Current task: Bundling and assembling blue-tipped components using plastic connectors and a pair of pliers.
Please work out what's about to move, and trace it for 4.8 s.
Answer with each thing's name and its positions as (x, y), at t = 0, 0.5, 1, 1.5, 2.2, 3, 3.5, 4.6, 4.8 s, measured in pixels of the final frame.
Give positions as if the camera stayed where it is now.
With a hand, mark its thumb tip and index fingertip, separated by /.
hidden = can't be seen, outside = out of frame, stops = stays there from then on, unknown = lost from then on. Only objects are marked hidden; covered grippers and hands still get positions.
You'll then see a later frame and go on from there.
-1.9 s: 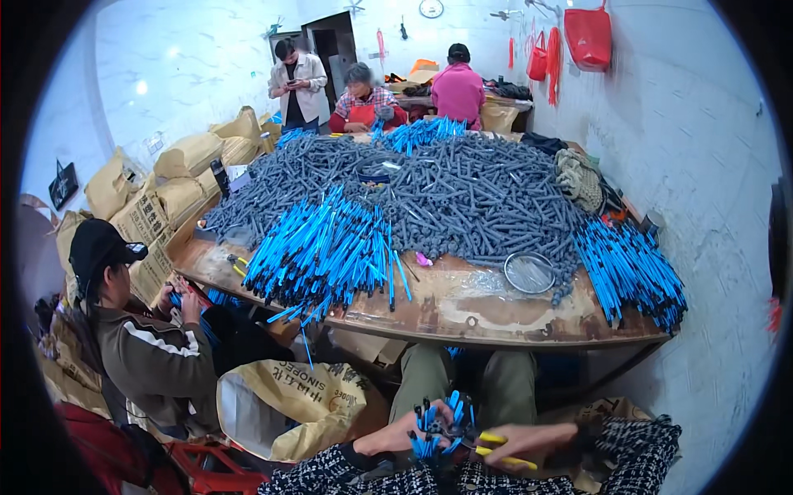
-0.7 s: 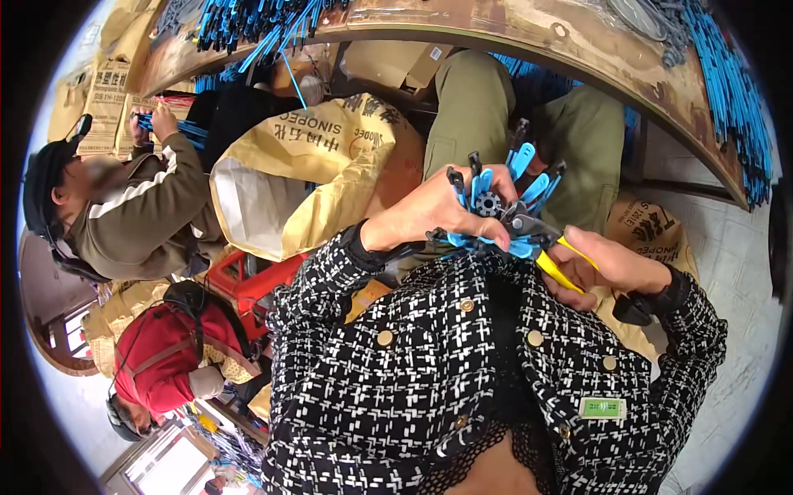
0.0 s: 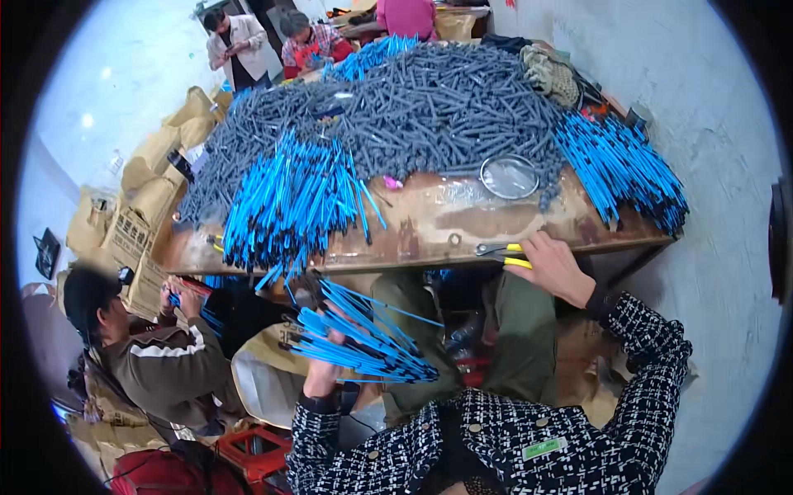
yellow-handled pliers: (506, 254) (518, 234) (526, 233) stops
blue rib bundle with gray connector: (362, 344) (448, 186) (477, 89) (450, 80) stops
bunch of black-tipped blue ribs: hidden hidden hidden hidden hidden (560, 134) (478, 247) (480, 263) (479, 265)
left hand: (337, 330)/(344, 312) (403, 144)/(413, 150) (401, 159)/(381, 145) (430, 245)/(438, 235) (493, 287)/(504, 283) (493, 237)/(499, 225) (478, 223)/(472, 205) (488, 237)/(501, 235) (489, 240)/(504, 238)
right hand: (511, 274)/(521, 253) (526, 240)/(528, 212) (517, 158)/(519, 130) (480, 108)/(480, 78) (593, 153)/(599, 148) (564, 144)/(565, 138) (502, 256)/(499, 256) (588, 142)/(593, 141) (584, 142)/(589, 139)

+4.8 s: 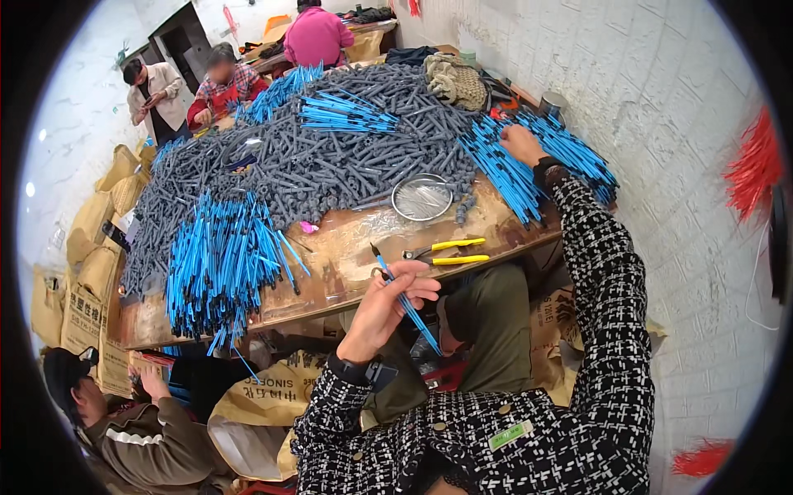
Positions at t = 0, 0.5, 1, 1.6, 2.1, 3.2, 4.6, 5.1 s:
bunch of black-tipped blue ribs: (404, 299) (404, 301) (384, 288) (407, 288) (396, 277) (401, 269) (419, 276) (398, 276)
left hand: (408, 273)/(424, 267) (405, 273)/(417, 267) (385, 266)/(397, 252) (398, 255)/(397, 245) (386, 255)/(396, 239) (370, 233)/(383, 223) (411, 244)/(408, 230) (394, 254)/(392, 248)
right hand: (498, 142)/(504, 138) (507, 107)/(516, 108) (495, 76)/(499, 75) (437, 249)/(444, 250) (518, 127)/(523, 124) (420, 242)/(419, 250) (454, 257)/(453, 256) (512, 159)/(517, 157)

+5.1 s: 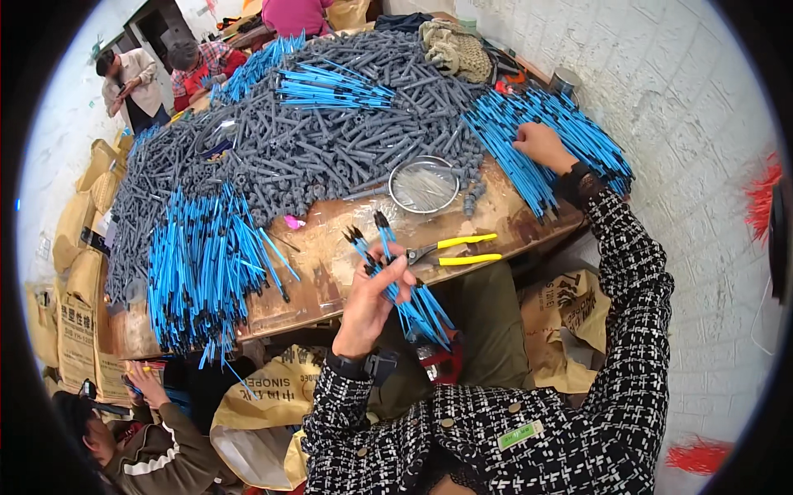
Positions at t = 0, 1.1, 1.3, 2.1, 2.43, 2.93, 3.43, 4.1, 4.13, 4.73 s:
bunch of black-tipped blue ribs: (401, 285) (404, 297) (407, 296) (405, 312) (406, 301) (408, 297) (402, 298) (385, 291) (383, 290) (388, 331)
left hand: (397, 259)/(393, 251) (390, 267)/(388, 262) (402, 271)/(405, 263) (399, 289)/(398, 273) (400, 263)/(395, 245) (422, 276)/(409, 262) (387, 277)/(386, 260) (387, 276)/(387, 256) (385, 276)/(384, 254) (386, 306)/(384, 279)
right hand: (520, 141)/(525, 139) (475, 183)/(475, 178) (519, 111)/(526, 110) (542, 76)/(545, 67) (478, 228)/(465, 228) (446, 301)/(441, 290) (468, 234)/(463, 230) (508, 113)/(512, 112) (513, 107)/(516, 104) (531, 79)/(522, 67)

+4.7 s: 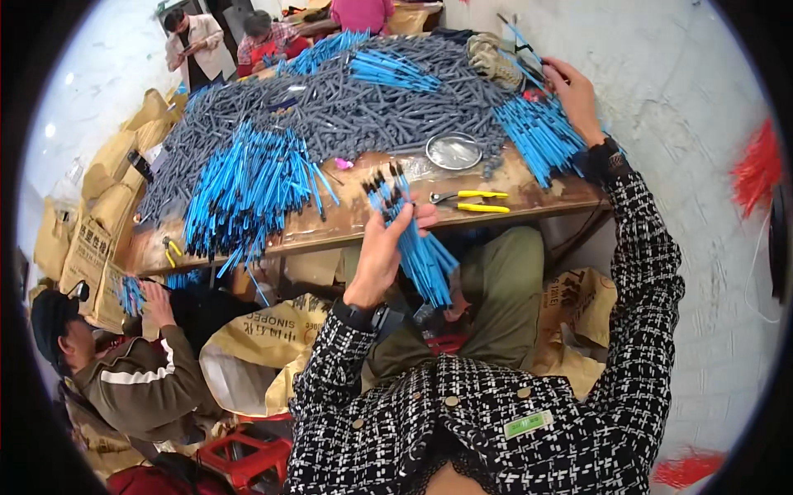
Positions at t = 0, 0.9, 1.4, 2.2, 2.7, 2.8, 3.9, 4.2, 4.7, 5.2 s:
yellow-handled pliers: (473, 200) (465, 197) (500, 175) stops
bunch of black-tipped blue ribs: (411, 238) (418, 260) (408, 221) (396, 231) (407, 224) (406, 224) (416, 243) (416, 236) (415, 245) (422, 267)
left hand: (416, 209)/(417, 196) (430, 236)/(428, 226) (385, 192)/(424, 197) (400, 210)/(404, 198) (418, 218)/(424, 203) (418, 221)/(425, 207) (424, 226)/(432, 215) (428, 226)/(437, 218) (425, 231)/(433, 222) unknown
right hand: (546, 74)/(542, 66) (473, 205)/(467, 186) (434, 192)/(422, 178) (425, 260)/(410, 239) (442, 200)/(431, 175) (434, 194)/(421, 170) (463, 139)/(466, 141) (411, 143)/(408, 140) (452, 191)/(446, 184) (459, 259)/(440, 242)

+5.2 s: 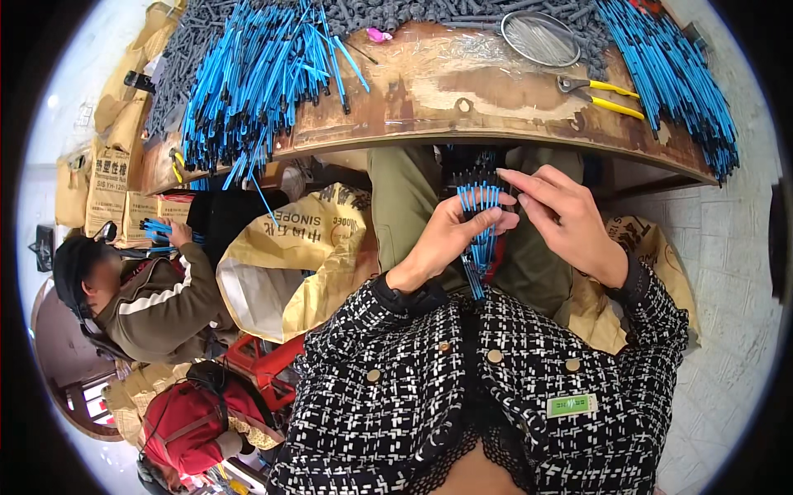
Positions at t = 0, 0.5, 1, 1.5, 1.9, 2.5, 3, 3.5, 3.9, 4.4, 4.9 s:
bunch of black-tipped blue ribs: (475, 197) (479, 226) (479, 229) (483, 230) (485, 233) (484, 230) (478, 149) (465, 159) (466, 158) (455, 152) (470, 198)
right hand: (529, 201)/(508, 173) (534, 198)/(512, 169) (540, 200)/(512, 171) (536, 203)/(513, 173) (534, 206)/(507, 179) (523, 202)/(498, 175) (530, 158)/(511, 105) (469, 279)/(457, 265) (491, 267)/(490, 260) (535, 186)/(522, 154) (541, 50)/(548, 50)

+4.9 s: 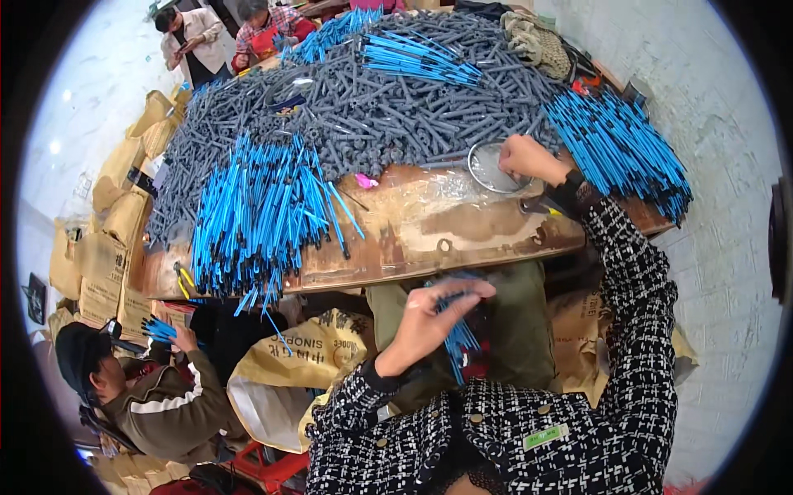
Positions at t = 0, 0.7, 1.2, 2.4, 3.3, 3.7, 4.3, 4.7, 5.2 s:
bunch of black-tipped blue ribs: (457, 322) (451, 277) (446, 280) (449, 280) (449, 279) (450, 285) (453, 286) stops
left hand: (469, 284)/(480, 277) (462, 269)/(471, 259) (459, 272)/(468, 261) (462, 270)/(472, 261) (464, 271)/(475, 260) (465, 274)/(475, 264) (467, 275)/(477, 264) (468, 276)/(478, 266) (471, 280)/(482, 272)
right hand: (502, 167)/(507, 164) (508, 148)/(508, 146) (493, 250)/(471, 231) (502, 238)/(475, 228) (500, 240)/(472, 226) (491, 238)/(475, 229) (484, 240)/(469, 232) (488, 245)/(470, 236) (493, 248)/(469, 243)

